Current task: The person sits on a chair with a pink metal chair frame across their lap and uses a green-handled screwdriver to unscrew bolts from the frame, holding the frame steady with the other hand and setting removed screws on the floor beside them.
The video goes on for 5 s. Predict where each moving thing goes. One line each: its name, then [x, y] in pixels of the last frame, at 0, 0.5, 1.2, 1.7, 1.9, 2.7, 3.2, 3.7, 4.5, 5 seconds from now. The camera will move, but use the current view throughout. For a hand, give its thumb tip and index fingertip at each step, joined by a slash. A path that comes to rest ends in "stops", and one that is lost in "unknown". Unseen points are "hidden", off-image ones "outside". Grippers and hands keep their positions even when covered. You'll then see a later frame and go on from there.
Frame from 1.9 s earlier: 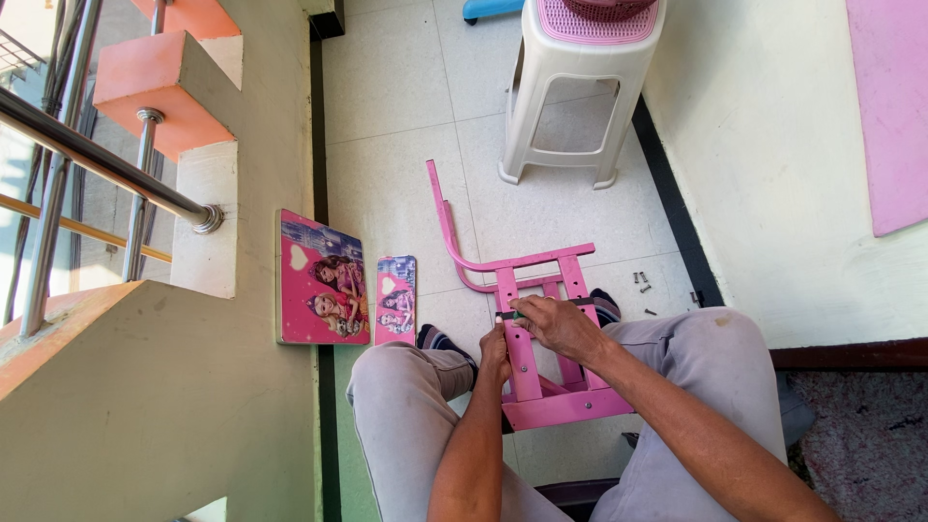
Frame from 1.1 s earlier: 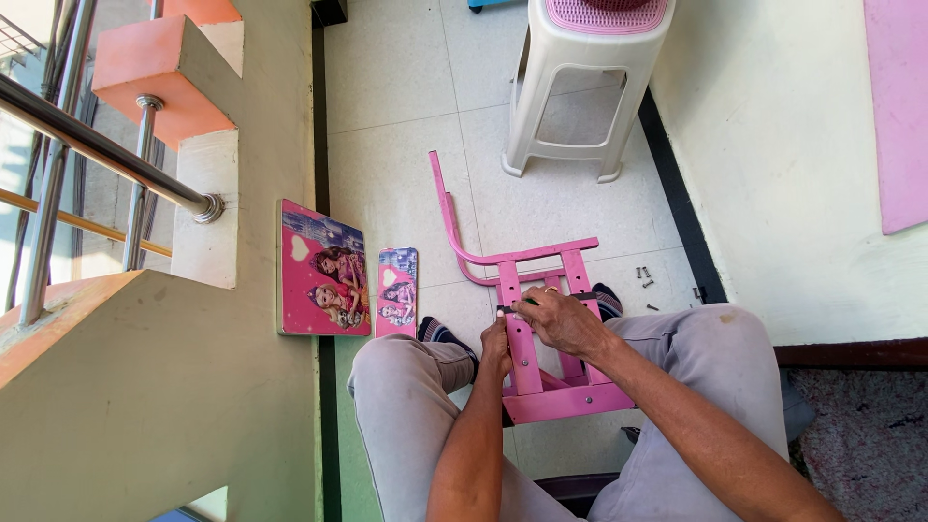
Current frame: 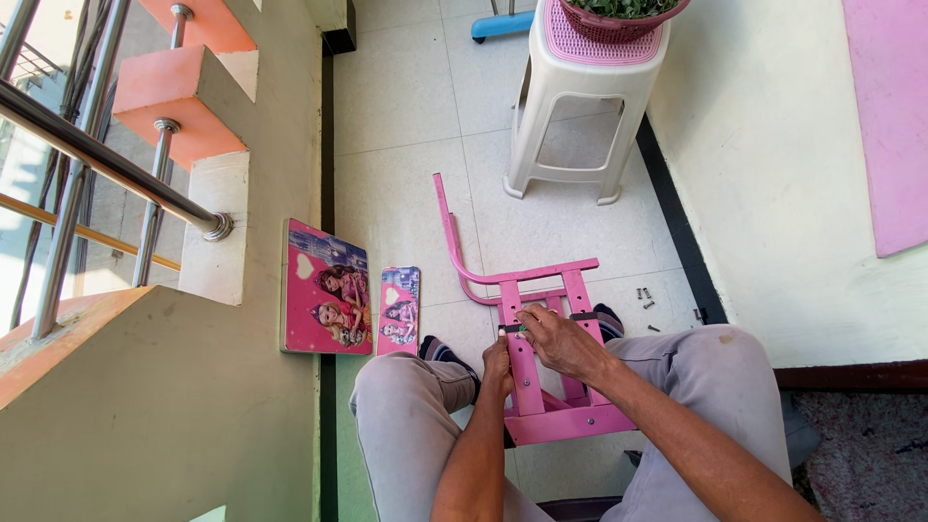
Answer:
green-handled screwdriver: [522, 326] [523, 327] [525, 326] [526, 320] [530, 314] [536, 330] [559, 351] stops
right hand: [524, 339]/[519, 318] [535, 335]/[516, 307] [524, 335]/[511, 322] [528, 332]/[514, 313] [529, 326]/[518, 304] [524, 337]/[537, 338] [519, 338]/[533, 337] stops

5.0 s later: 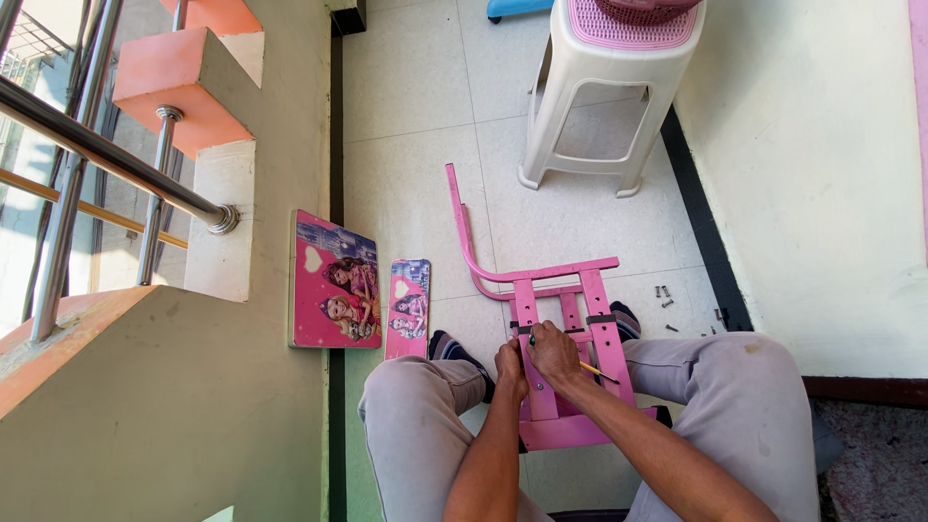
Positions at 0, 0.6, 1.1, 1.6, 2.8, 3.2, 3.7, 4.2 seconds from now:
green-handled screwdriver: [571, 360] [574, 363] [574, 363] [573, 359] [575, 357] [576, 356] [552, 313] [602, 323]
left hand: [511, 337]/[526, 338] [511, 338]/[526, 338] [510, 337]/[526, 337] [511, 336]/[525, 336] [515, 337]/[526, 339] [515, 338]/[528, 338] [496, 332]/[501, 329] [506, 283]/[514, 271]
right hand: [529, 347]/[538, 340] [528, 337]/[541, 335] [529, 336]/[542, 333] [528, 343]/[540, 335] [530, 340]/[540, 336] [529, 340]/[539, 335] [533, 318]/[540, 316] [563, 312]/[565, 303]

